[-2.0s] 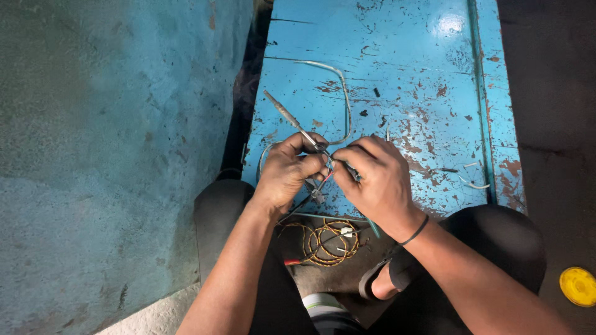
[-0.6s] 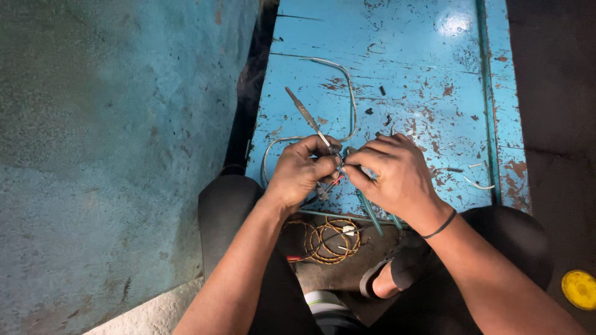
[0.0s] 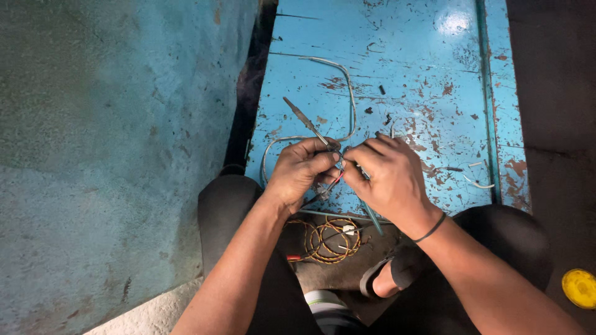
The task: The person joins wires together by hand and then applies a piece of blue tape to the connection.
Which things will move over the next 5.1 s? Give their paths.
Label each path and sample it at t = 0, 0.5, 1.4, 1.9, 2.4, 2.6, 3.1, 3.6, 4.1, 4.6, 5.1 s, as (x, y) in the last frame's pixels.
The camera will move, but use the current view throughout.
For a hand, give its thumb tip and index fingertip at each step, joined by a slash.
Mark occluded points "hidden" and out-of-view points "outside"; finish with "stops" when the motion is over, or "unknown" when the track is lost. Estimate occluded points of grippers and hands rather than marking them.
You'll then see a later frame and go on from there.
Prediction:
metal soldering iron element with attached cord: (316, 132) (311, 129) (313, 130) (313, 129) (312, 129) (313, 129) (311, 129) (311, 131) (315, 131) (300, 124) (307, 132)
left hand: (335, 156)/(337, 152) (331, 151)/(335, 145) (334, 156)/(337, 146) (336, 155)/(337, 142) (337, 156)/(337, 143) (337, 156)/(338, 142) (336, 156)/(337, 142) (334, 155)/(336, 146) (338, 161)/(339, 149) (321, 150)/(325, 136) (312, 156)/(324, 145)
right hand: (345, 164)/(350, 160) (346, 162)/(349, 150) (353, 158)/(350, 154) (351, 161)/(355, 153) (351, 160)/(353, 155) (353, 159)/(353, 153) (347, 159)/(353, 154) (346, 159)/(352, 154) (351, 163)/(348, 160) (345, 168)/(334, 161) (337, 182)/(328, 185)

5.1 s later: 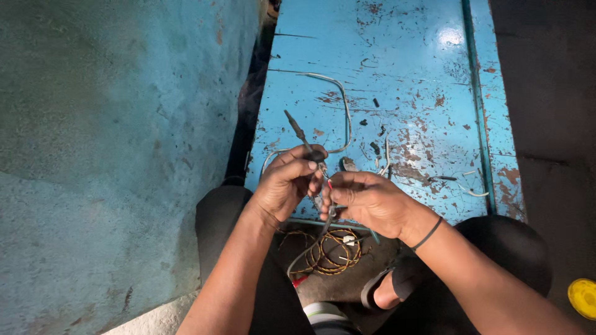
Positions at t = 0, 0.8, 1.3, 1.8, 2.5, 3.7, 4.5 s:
left hand: (311, 165)/(323, 155) (318, 168)/(328, 155) (321, 173)/(331, 159) (331, 178)/(338, 166) (329, 174)/(333, 158) (327, 170)/(332, 158) (323, 166)/(330, 157)
right hand: (335, 191)/(327, 194) (344, 183)/(339, 183) (344, 180)/(341, 173) (347, 179)/(345, 177) (341, 177)/(345, 170) (347, 177)/(342, 183) (347, 173)/(340, 174)

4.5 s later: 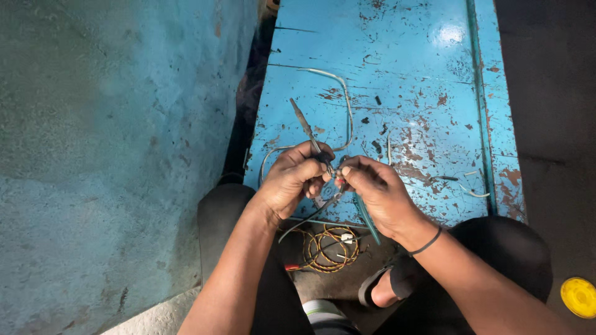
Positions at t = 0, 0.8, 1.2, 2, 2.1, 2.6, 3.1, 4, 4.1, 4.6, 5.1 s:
metal soldering iron element with attached cord: (312, 140) (315, 135) (307, 135) (305, 133) (306, 133) (307, 133) (300, 131) stops
left hand: (323, 166)/(330, 157) (330, 173)/(335, 158) (326, 162)/(329, 153) (329, 161)/(329, 147) (332, 162)/(330, 146) (335, 161)/(333, 145) (326, 156)/(325, 142) stops
right hand: (347, 173)/(340, 173) (340, 185)/(341, 183) (342, 181)/(340, 172) (340, 176)/(347, 172) (340, 175)/(349, 173) (345, 174)/(355, 172) (338, 184)/(341, 183) (342, 176)/(340, 173) (342, 176)/(340, 173) (341, 175)/(341, 172) (340, 174)/(344, 167)

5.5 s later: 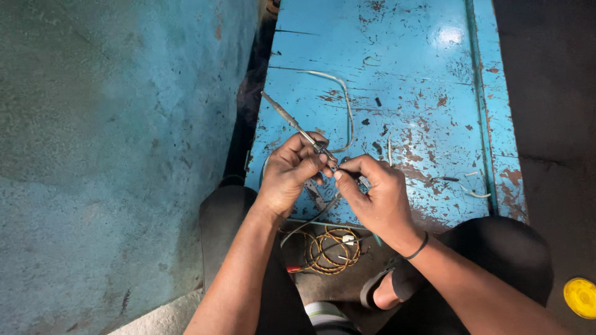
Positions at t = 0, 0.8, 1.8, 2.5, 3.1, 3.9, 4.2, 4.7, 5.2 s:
metal soldering iron element with attached cord: (300, 130) (314, 133) (315, 144) (310, 136) (299, 128) (296, 128) (293, 126) (292, 130) (291, 131)
left hand: (323, 157)/(325, 142) (325, 169)/(336, 145) (327, 159)/(335, 163) (317, 154)/(326, 139) (311, 150)/(318, 133) (310, 149)/(316, 131) (314, 152)/(314, 131) (316, 151)/(313, 138) (317, 150)/(313, 138)
right hand: (338, 176)/(343, 172) (340, 177)/(346, 164) (338, 185)/(338, 180) (337, 178)/(335, 182) (331, 183)/(330, 182) (331, 184)/(328, 180) (329, 184)/(328, 178) (326, 173)/(339, 165) (330, 170)/(341, 168)

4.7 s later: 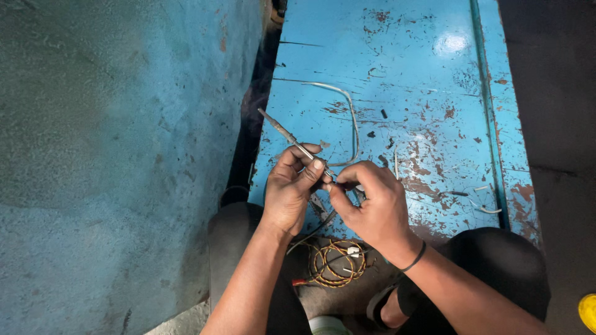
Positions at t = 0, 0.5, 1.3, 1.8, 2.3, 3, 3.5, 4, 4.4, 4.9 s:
metal soldering iron element with attached cord: (296, 143) (295, 144) (311, 143) (321, 145) (325, 146) (321, 146) (310, 143) stops
left hand: (320, 164)/(317, 150) (321, 163)/(318, 151) (321, 164)/(327, 146) (325, 166)/(333, 148) (332, 171)/(337, 150) (329, 167)/(335, 149) (320, 165)/(326, 148) stops
right hand: (331, 187)/(344, 180) (335, 184)/(346, 183) (341, 186)/(340, 181) (340, 188)/(339, 185) (340, 188)/(338, 190) (345, 184)/(350, 180) (337, 192)/(334, 191) (338, 188)/(334, 190) (341, 187)/(335, 188) (340, 189)/(340, 185)

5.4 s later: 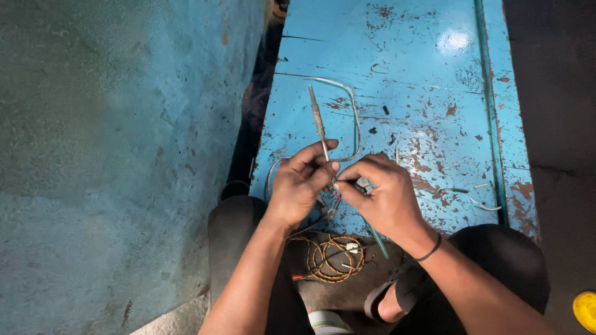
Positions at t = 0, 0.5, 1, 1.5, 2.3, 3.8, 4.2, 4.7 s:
right hand: (339, 186)/(345, 178) (345, 183)/(344, 183) (344, 185)/(350, 181) (344, 186)/(348, 172) (342, 182)/(349, 177) (341, 190)/(339, 188) stops

